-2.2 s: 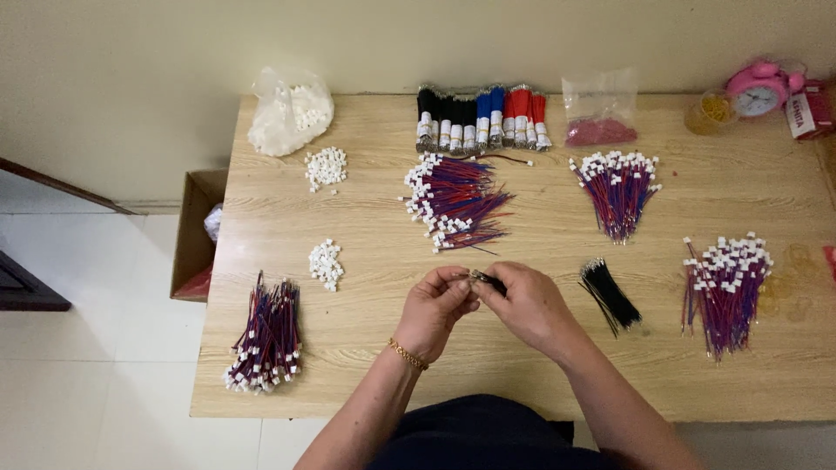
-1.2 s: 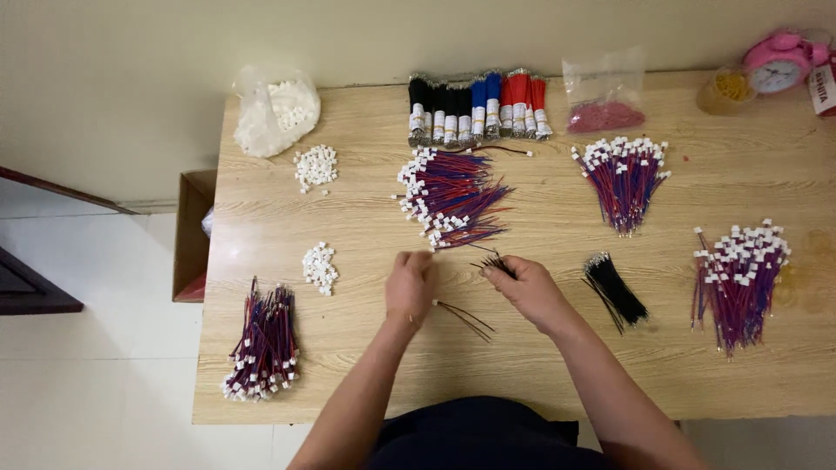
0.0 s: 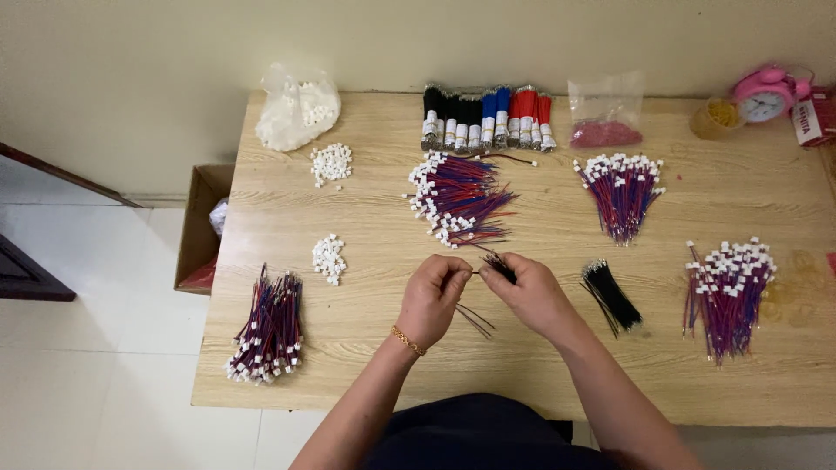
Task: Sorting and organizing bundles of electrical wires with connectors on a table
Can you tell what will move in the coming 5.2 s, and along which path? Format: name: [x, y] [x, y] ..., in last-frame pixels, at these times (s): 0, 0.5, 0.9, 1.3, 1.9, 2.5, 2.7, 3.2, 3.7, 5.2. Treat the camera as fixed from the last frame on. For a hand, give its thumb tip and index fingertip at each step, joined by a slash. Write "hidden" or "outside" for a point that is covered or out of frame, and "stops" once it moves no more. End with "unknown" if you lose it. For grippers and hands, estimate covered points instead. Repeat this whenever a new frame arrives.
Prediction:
small bunch of black wires: [502, 268] [496, 265] [494, 264] [495, 261] [484, 260] [486, 272] [486, 272] [520, 255] [518, 253] [490, 264]
red-blue wire with white connector: [474, 272] [468, 271] [467, 273] [467, 268] [461, 265] [467, 270] [464, 288] [470, 300] stops
left hand: [464, 269]/[468, 267] [455, 268]/[461, 266] [456, 263]/[464, 265] [456, 260]/[465, 262] [456, 260]/[462, 262] [464, 273]/[469, 276] [456, 283]/[455, 286] [445, 245]/[447, 234] [448, 248]/[447, 244] [457, 264]/[458, 250]
right hand: [481, 273]/[483, 270] [486, 269]/[485, 268] [481, 272]/[483, 268] [477, 265]/[482, 262] [470, 263]/[476, 261] [472, 273]/[481, 277] [477, 280]/[483, 284] [511, 256]/[511, 264] [502, 258]/[505, 259] [471, 264]/[476, 258]

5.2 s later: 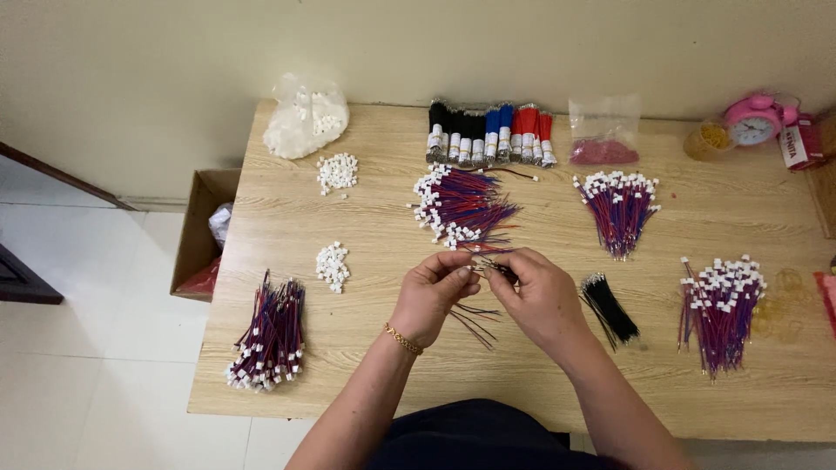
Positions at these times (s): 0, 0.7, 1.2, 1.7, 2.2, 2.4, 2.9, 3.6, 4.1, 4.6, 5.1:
small bunch of black wires: [503, 272] [505, 269] [507, 269] [500, 270] [547, 262] [548, 260] [532, 271] [518, 271] [508, 279] [506, 276] [510, 269]
red-blue wire with white connector: [475, 264] [476, 267] [478, 266] [479, 270] [468, 308] [474, 307] [474, 307] hidden hidden hidden hidden
red-blue wire with white connector: hidden hidden hidden hidden hidden hidden [477, 248] [492, 267] stops
left hand: [466, 272]/[468, 258] [469, 273]/[470, 258] [470, 273]/[470, 258] [473, 277]/[475, 262] [444, 300]/[443, 291] [451, 270]/[452, 262] [455, 253]/[458, 250] [483, 272]/[486, 266] [464, 268]/[477, 265] [469, 270]/[480, 268] [474, 266]/[484, 264]
right hand: [484, 272]/[489, 266] [488, 272]/[494, 267] [489, 274]/[495, 272] [486, 276]/[492, 274] [538, 257]/[528, 261] [541, 257]/[533, 263] [522, 270]/[519, 274] [504, 279]/[502, 266] [491, 280]/[496, 274] stops

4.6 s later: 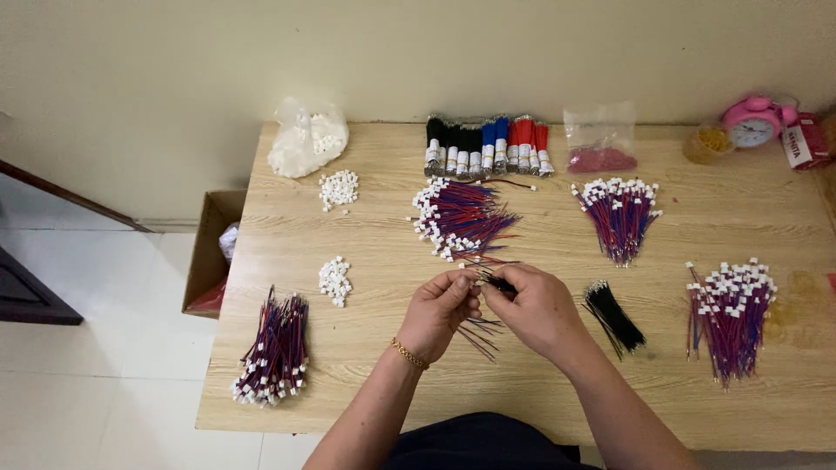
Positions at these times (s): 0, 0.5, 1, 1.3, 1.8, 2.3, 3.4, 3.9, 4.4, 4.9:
small bunch of black wires: [500, 283] [505, 276] [513, 275] [523, 271] [508, 277] [555, 263] [512, 279] [518, 276] [513, 276] [503, 281]
red-blue wire with white connector: [477, 278] [481, 275] [491, 269] [499, 264] [489, 275] [470, 316] [483, 322] hidden hidden hidden
left hand: [466, 278]/[477, 276] [470, 274]/[481, 272] [483, 272]/[490, 270] [487, 271]/[497, 270] [483, 279]/[490, 280] [452, 295]/[444, 287] [486, 274]/[487, 269] [478, 275]/[487, 268] [473, 273]/[480, 266] [478, 281]/[485, 275]
right hand: [485, 285]/[487, 281] [488, 283]/[493, 280] [498, 279]/[504, 277] [505, 279]/[507, 277] [494, 282]/[499, 278] [541, 264]/[532, 273] [499, 281]/[497, 285] [504, 274]/[507, 272] [496, 274]/[502, 275] [488, 280]/[494, 280]

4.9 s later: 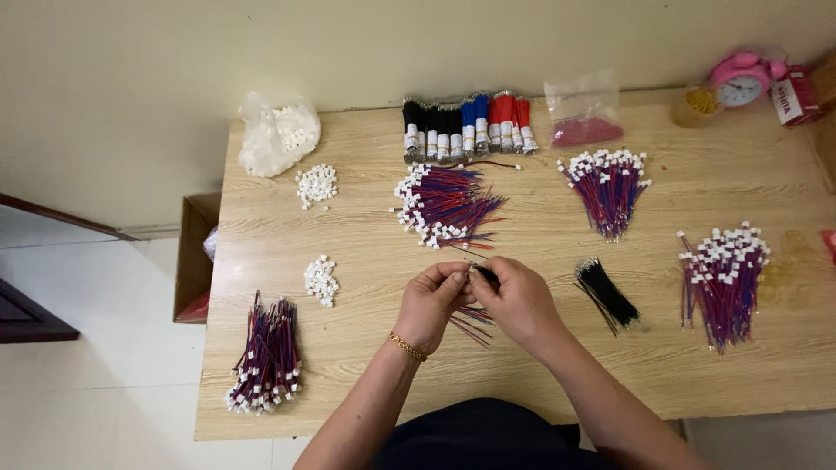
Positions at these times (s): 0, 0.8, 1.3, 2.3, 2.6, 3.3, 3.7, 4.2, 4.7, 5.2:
small bunch of black wires: [486, 274] [518, 261] [509, 261] [491, 279] [494, 283] [497, 275] [484, 284] [535, 253] [514, 254] [506, 262]
red-blue wire with white connector: [469, 269] [466, 304] [466, 304] hidden hidden hidden hidden hidden hidden hidden
red-blue wire with white connector: hidden [455, 245] [460, 251] [466, 270] [468, 277] [468, 273] [467, 288] [470, 308] [470, 308] hidden
red-blue wire with white connector: hidden hidden hidden hidden hidden hidden hidden hidden [461, 251] [478, 257]
left hand: [462, 275]/[469, 268] [432, 249]/[431, 242] [437, 260]/[434, 255] [459, 280]/[461, 271] [461, 283]/[462, 272] [461, 279]/[464, 270] [464, 291]/[465, 282] [443, 271]/[436, 258] [435, 254]/[433, 242] [466, 264]/[469, 252]
right hand: [471, 274]/[478, 273] [510, 260]/[510, 275] [498, 267]/[500, 267] [480, 282]/[481, 273] [480, 285]/[484, 280] [480, 279]/[486, 273] [470, 293]/[481, 292] [532, 254]/[524, 257] [502, 258]/[500, 260] [493, 266]/[490, 267]

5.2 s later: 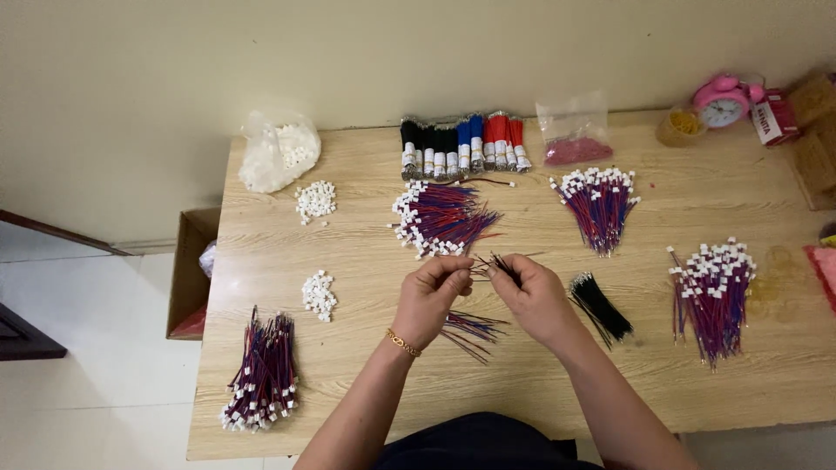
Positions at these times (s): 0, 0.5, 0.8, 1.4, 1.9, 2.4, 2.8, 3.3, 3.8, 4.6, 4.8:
small bunch of black wires: [506, 270] [505, 279] [499, 278] [500, 281] [497, 283] [501, 282] [487, 297] [543, 278] [514, 282] [505, 287] [507, 288]
red-blue wire with white connector: [478, 266] [476, 274] [471, 276] [472, 279] [472, 281] [475, 282] [469, 302] [471, 320] [471, 320] hidden hidden
left hand: [467, 273]/[470, 261] [463, 278]/[471, 270] [465, 281]/[470, 265] [467, 285]/[469, 267] [470, 285]/[471, 269] [468, 284]/[474, 275] [464, 302]/[468, 295] [444, 289]/[440, 281] [452, 278]/[451, 274] [467, 288]/[472, 288] [462, 284]/[473, 282]
right hand: [493, 275]/[490, 276] [488, 284]/[488, 277] [488, 280]/[489, 277] [487, 284]/[492, 279] [487, 288]/[490, 285] [487, 289]/[491, 287] [472, 303]/[479, 299] [539, 279]/[531, 281] [504, 284]/[502, 283] [486, 291]/[487, 283] [486, 290]/[487, 283]

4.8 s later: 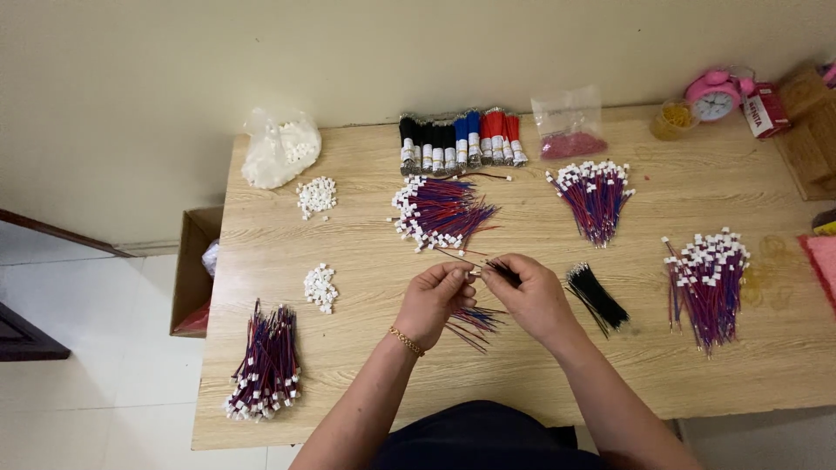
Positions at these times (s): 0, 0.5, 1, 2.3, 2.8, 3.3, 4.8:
red-blue wire with white connector: [475, 269] [473, 275] [474, 272] [477, 280] [477, 276] [469, 298] [476, 311]
left hand: [461, 271]/[471, 269] [462, 272]/[472, 270] [460, 270]/[471, 269] [468, 273]/[476, 271] [469, 274]/[476, 273] [455, 289]/[458, 288] [474, 265]/[477, 261]
right hand: [484, 275]/[485, 269] [486, 283]/[485, 274] [488, 275]/[491, 271] [488, 278]/[493, 279] [484, 278]/[491, 280] [484, 281]/[479, 286] [491, 269]/[489, 267]

